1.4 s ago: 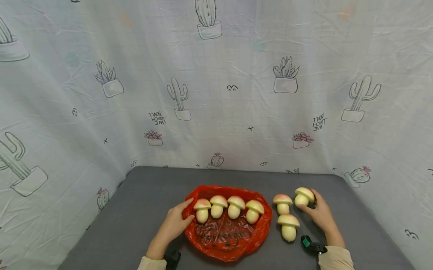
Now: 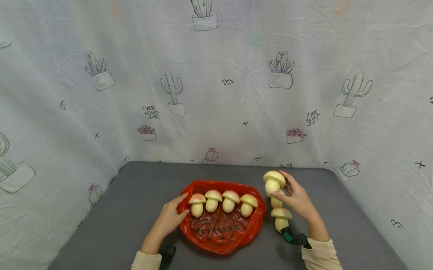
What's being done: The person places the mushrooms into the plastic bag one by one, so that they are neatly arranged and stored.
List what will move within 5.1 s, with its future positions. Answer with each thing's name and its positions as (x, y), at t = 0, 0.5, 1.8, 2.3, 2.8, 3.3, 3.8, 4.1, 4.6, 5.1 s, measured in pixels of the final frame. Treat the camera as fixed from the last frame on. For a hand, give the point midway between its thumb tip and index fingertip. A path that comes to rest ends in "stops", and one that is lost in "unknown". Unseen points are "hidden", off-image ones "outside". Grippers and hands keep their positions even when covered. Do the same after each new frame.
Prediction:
cream toy mushroom: (273, 181) (240, 195) (208, 221) (205, 222) stops
right hand: (275, 183) (241, 195) (205, 222) (202, 223) (202, 223) (203, 222) (212, 211) (222, 202) (243, 191) (264, 188)

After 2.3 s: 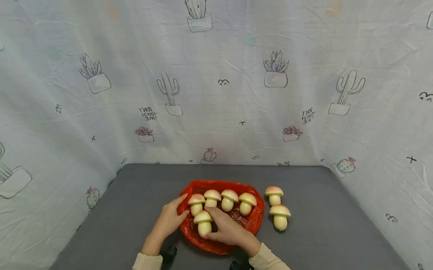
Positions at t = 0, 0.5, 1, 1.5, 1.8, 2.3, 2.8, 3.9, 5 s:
right hand: (201, 223) (201, 223) (202, 221) (211, 211) (221, 201) (241, 190) (262, 186) (283, 212) (277, 216)

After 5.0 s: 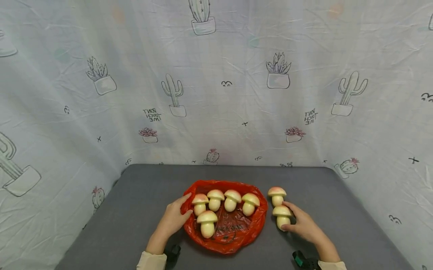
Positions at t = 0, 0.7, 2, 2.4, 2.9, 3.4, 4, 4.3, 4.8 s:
cream toy mushroom: (283, 217) (285, 214) (242, 213) (228, 214) (224, 220) stops
right hand: (280, 216) (283, 212) (241, 211) (226, 213) (221, 218) (220, 219) (221, 218) (228, 208) (250, 196)

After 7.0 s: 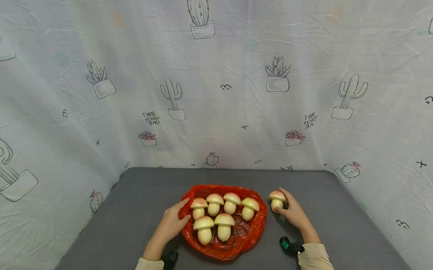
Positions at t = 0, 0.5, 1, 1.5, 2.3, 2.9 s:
cream toy mushroom with pinkish cap: (277, 200) (277, 196) (276, 191) (273, 188) (248, 212) (242, 222)
right hand: (276, 199) (277, 195) (276, 190) (274, 188) (248, 210) (240, 220)

